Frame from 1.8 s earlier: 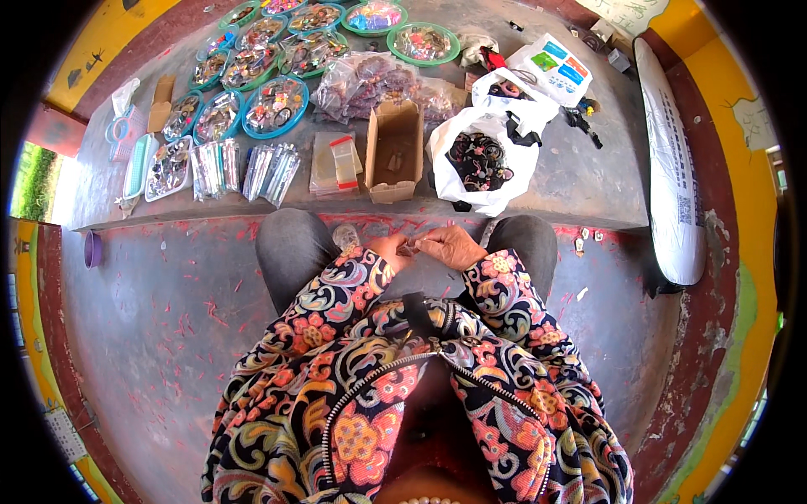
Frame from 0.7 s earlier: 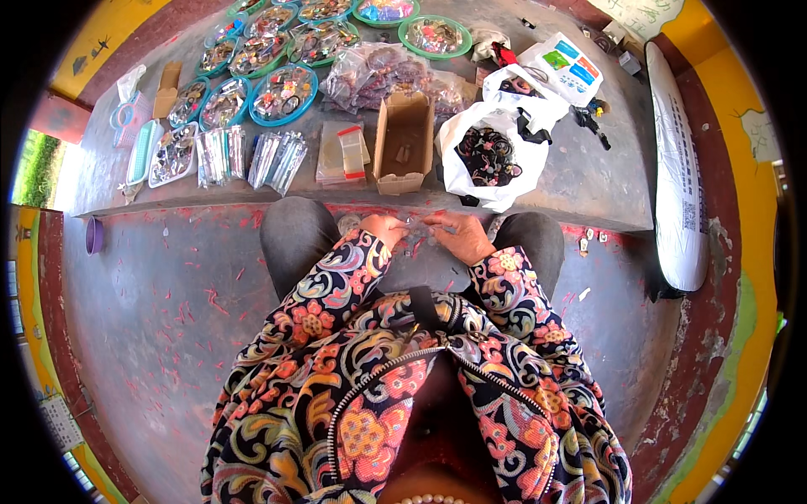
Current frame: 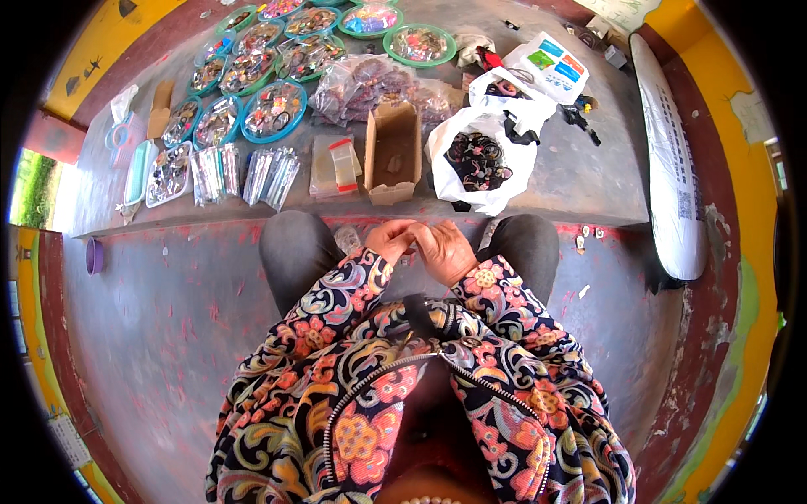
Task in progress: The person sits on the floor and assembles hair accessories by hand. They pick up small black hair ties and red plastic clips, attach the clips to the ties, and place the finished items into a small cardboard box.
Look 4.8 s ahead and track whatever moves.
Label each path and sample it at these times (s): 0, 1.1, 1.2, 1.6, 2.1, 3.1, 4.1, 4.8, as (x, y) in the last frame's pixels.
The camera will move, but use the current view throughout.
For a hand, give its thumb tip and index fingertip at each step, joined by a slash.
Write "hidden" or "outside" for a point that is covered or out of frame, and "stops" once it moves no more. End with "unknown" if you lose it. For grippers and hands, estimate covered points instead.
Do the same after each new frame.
black hair tie with pink ornament: hidden hidden hidden hidden (507, 156) (465, 197) (424, 237) (420, 236)
left hand: (413, 230)/(418, 227) (403, 244)/(410, 241) (407, 245)/(414, 243) (412, 247)/(419, 246) (409, 242)/(413, 241) (398, 228)/(404, 229) (413, 241)/(421, 239) (421, 247)/(423, 236)
right hand: (423, 247)/(416, 232) (513, 179)/(515, 174) (513, 181)/(517, 180) (514, 178)/(517, 177) (509, 154)/(509, 152) (473, 192)/(463, 193) (424, 239)/(423, 234) (430, 236)/(425, 226)

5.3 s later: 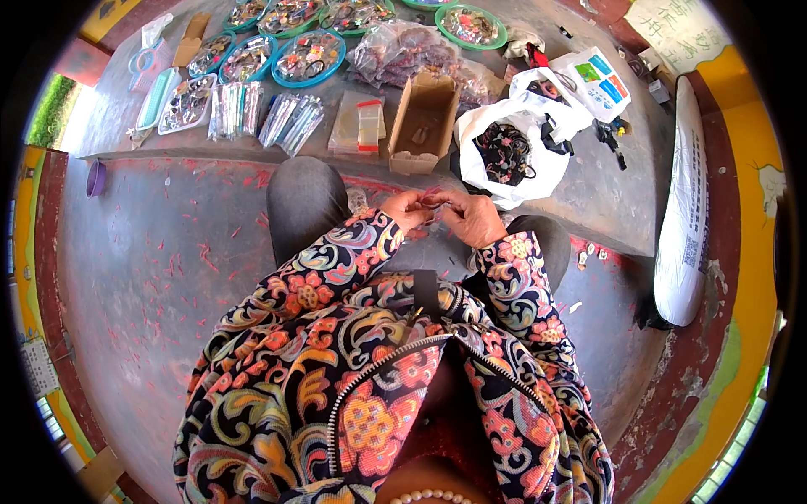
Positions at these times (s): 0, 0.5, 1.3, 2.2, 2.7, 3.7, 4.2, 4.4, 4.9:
left hand: (430, 214)/(434, 203) (435, 221)/(435, 212) (430, 232)/(435, 218) (424, 213)/(431, 205) (428, 216)/(434, 212) (431, 228)/(436, 213) (432, 232)/(439, 221) (432, 219)/(439, 209) (436, 210)/(444, 195)
right hand: (447, 210)/(438, 199) (447, 216)/(437, 207) (435, 239)/(427, 238) (448, 205)/(438, 206) (444, 209)/(434, 211) (439, 220)/(443, 236) (452, 208)/(450, 215) (467, 195)/(464, 196) (456, 201)/(458, 189)

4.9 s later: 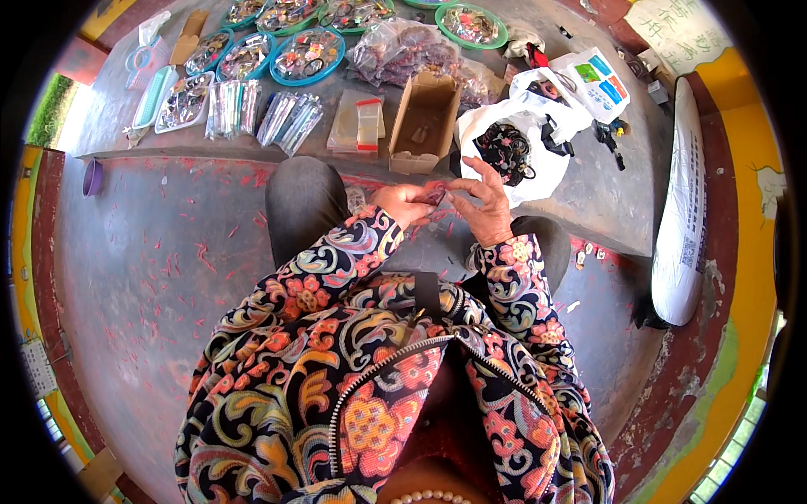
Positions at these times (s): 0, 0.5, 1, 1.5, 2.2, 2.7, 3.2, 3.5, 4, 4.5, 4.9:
small clear plastic pouch: (434, 195) (438, 206) (441, 218) (436, 216) (431, 211) (431, 213) (431, 212) (431, 213) (427, 207) (428, 208) (435, 203)
black hair tie with pink ornament: (435, 197) (439, 207) (438, 213) (436, 218) (430, 217) (430, 218) (429, 218) (430, 219) (426, 213) (428, 214) (435, 210)
left hand: (432, 209)/(439, 193) (438, 215)/(444, 201) (440, 225)/(445, 217) (433, 209)/(438, 207) (430, 203)/(435, 198) (428, 205)/(434, 201) (426, 203)/(433, 199) (426, 204)/(434, 200) (422, 197)/(430, 198) stops
right hand: (453, 199)/(455, 187) (452, 207)/(450, 199) (448, 219)/(451, 213) (449, 209)/(453, 203) (443, 213)/(442, 199) (438, 216)/(436, 203) (440, 210)/(439, 201) (439, 213)/(436, 203) (436, 205)/(443, 190) (440, 197)/(440, 198) (440, 198)/(441, 196)

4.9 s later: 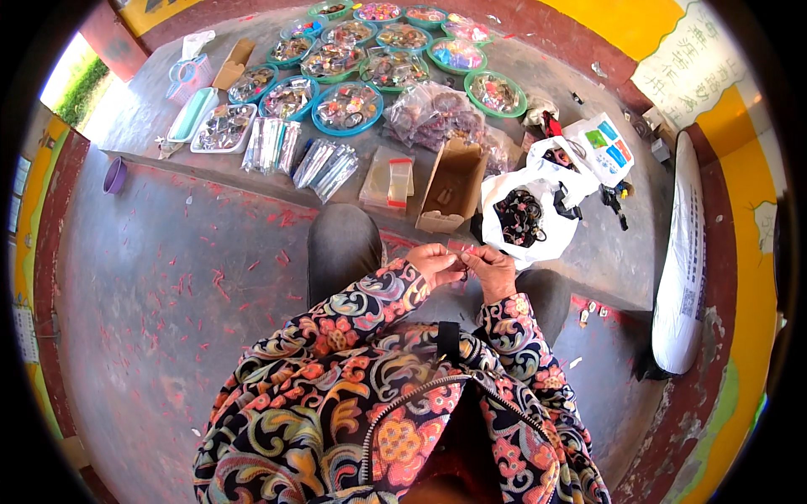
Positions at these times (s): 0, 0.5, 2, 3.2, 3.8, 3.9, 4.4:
right hand: (465, 257)/(465, 254) (478, 248)/(470, 251) (481, 251)/(477, 253) (470, 260)/(470, 251) (465, 267)/(465, 261) stops

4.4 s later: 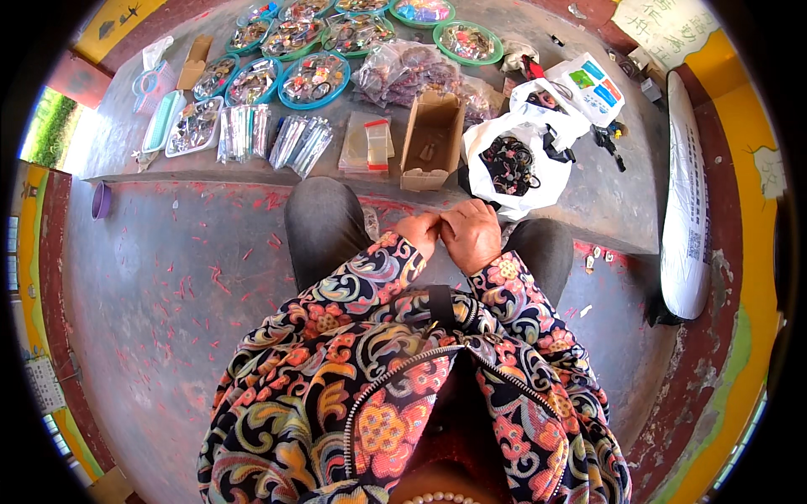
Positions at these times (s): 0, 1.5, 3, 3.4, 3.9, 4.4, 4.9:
black hair tie with pink ornament: hidden hidden (432, 228) (445, 222) (455, 229) (452, 239) (450, 234)
left hand: (437, 225)/(443, 222) (439, 223)/(446, 218) (423, 208)/(433, 211) (432, 203)/(443, 205) (444, 211)/(455, 212) (448, 222)/(458, 221) (442, 215)/(455, 218)
right hand: (448, 224)/(447, 218) (454, 220)/(454, 218) (606, 296)/(605, 297) (572, 224)/(571, 215) (473, 233)/(472, 217) (465, 239)/(463, 233) (470, 235)/(469, 225)

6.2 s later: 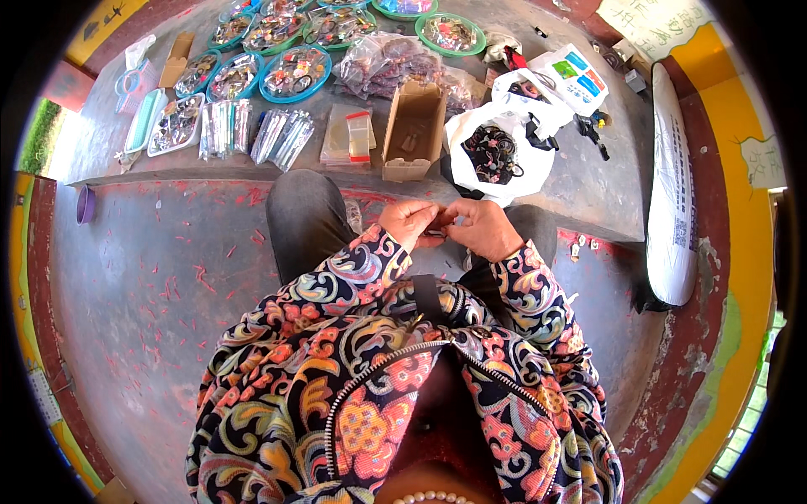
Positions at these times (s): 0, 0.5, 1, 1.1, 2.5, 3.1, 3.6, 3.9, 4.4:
right hand: (449, 229)/(446, 224) (448, 227)/(448, 230) (446, 225)/(442, 229) (445, 224)/(441, 229) (447, 210)/(446, 207) (450, 219)/(443, 214) (453, 220)/(442, 214) (452, 218)/(443, 206) (445, 212)/(444, 214)

